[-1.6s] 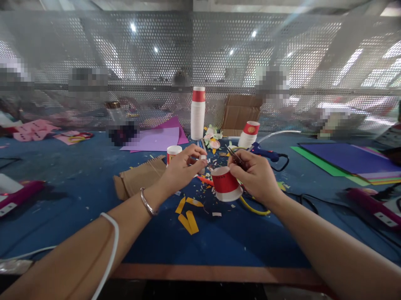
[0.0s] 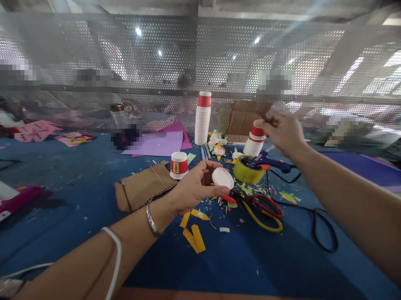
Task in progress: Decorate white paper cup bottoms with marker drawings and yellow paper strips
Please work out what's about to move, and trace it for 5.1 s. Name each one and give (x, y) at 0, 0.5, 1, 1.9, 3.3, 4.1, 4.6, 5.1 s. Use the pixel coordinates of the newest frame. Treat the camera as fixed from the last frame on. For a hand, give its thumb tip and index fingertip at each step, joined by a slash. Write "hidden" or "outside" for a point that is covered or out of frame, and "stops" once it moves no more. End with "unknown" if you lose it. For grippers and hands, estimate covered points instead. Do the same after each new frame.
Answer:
red and white paper cup: (258, 131) (267, 131) stops
white paper cup bottom: (222, 179) (230, 186) (230, 184) (231, 178) (229, 174) (231, 175) (229, 181) (224, 209)
small metal snips: (268, 122) (243, 176) (246, 168) (247, 180) (244, 182) (245, 181) (244, 170) (244, 171)
left hand: (231, 192)/(222, 170) (239, 201)/(232, 178) (238, 196)/(235, 177) (239, 186)/(228, 173) (237, 185)/(219, 166) (238, 184)/(219, 169) (235, 189)/(223, 176) (224, 211)/(221, 201)
right hand: (259, 124)/(261, 128) (233, 180)/(235, 181) (244, 175)/(243, 183) (237, 186)/(242, 192) (237, 188)/(237, 182) (238, 187)/(239, 186) (244, 178)/(245, 175) (242, 177)/(243, 172)

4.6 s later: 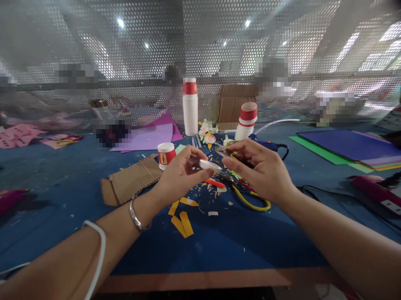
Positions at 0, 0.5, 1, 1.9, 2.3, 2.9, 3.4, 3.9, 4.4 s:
white paper cup bottom: (211, 166) (210, 195) stops
red and white paper cup: (167, 155) (167, 155) (166, 155) (222, 167) (223, 165) (218, 157) (216, 150) (203, 141) (205, 139)
small metal snips: (224, 152) (225, 155) (220, 158) (225, 153) (228, 151) (238, 144) (239, 141) (216, 159) (215, 160)
left hand: (216, 173)/(205, 162) (208, 196)/(205, 188) (172, 150)/(166, 139) (207, 170)/(203, 156) (212, 180)/(211, 174) (213, 170)/(205, 158) (209, 159)/(203, 153) (205, 154)/(197, 143) (205, 155)/(192, 146)
right hand: (223, 161)/(226, 158) (221, 160)/(225, 156) (217, 164)/(221, 162) (218, 160)/(222, 156) (221, 160)/(223, 149) (226, 149)/(231, 153) (229, 146)/(233, 145) (215, 162)/(214, 166) (214, 163)/(214, 169)

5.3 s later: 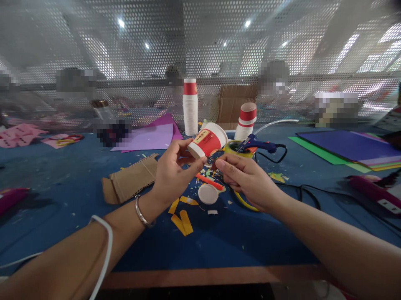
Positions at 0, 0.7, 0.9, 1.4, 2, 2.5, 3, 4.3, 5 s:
red and white paper cup: (208, 142) (212, 147) (213, 148) (214, 148) (215, 145) (215, 147) (211, 143) (216, 145) (217, 144)
left hand: (209, 161)/(197, 144) (213, 163)/(200, 152) (213, 163)/(201, 156) (214, 165)/(203, 158) (216, 165)/(204, 156) (213, 170)/(205, 151) (212, 164)/(198, 147) (213, 162)/(203, 153) (211, 156)/(199, 150)

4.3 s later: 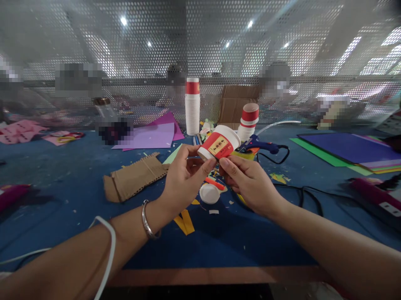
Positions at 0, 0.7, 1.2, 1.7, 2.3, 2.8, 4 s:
left hand: (217, 161)/(206, 153) (214, 156)/(202, 149) (217, 170)/(208, 153) (215, 156)/(205, 149) (220, 176)/(209, 150) (217, 162)/(205, 150) (219, 165)/(210, 155)

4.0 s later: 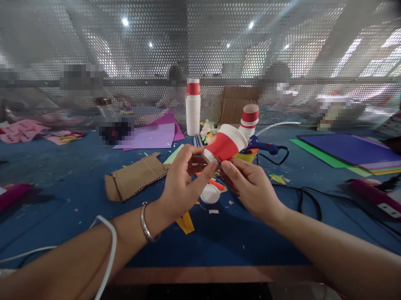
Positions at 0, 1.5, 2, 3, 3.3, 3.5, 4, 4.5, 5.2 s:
red and white paper cup: (225, 145) (225, 148) (215, 140) (218, 142) (221, 147) (220, 148) (221, 146) (221, 147) (217, 146)
small metal snips: (219, 163) (219, 154) (216, 161) (216, 163) (217, 166) (217, 166) (218, 166) (218, 165) (216, 163)
left hand: (219, 166)/(210, 156) (222, 163)/(210, 151) (212, 159)/(201, 144) (213, 163)/(201, 145) (218, 167)/(207, 154) (219, 169)/(208, 155) (220, 167)/(208, 152) (215, 161)/(207, 157) (211, 161)/(199, 145)
right hand: (222, 162)/(228, 180) (226, 155)/(228, 175) (220, 159)/(224, 179) (219, 159)/(223, 179) (220, 161)/(220, 178) (219, 162)/(219, 178) (220, 160)/(221, 178) stops

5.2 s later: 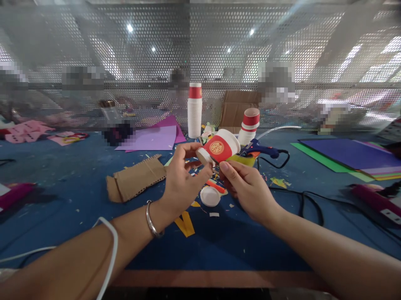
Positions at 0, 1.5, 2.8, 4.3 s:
red and white paper cup: (219, 148) (209, 141) (223, 147) (219, 164)
left hand: (213, 164)/(201, 148) (208, 161)/(192, 142) (214, 159)/(206, 155) (216, 166)/(202, 151)

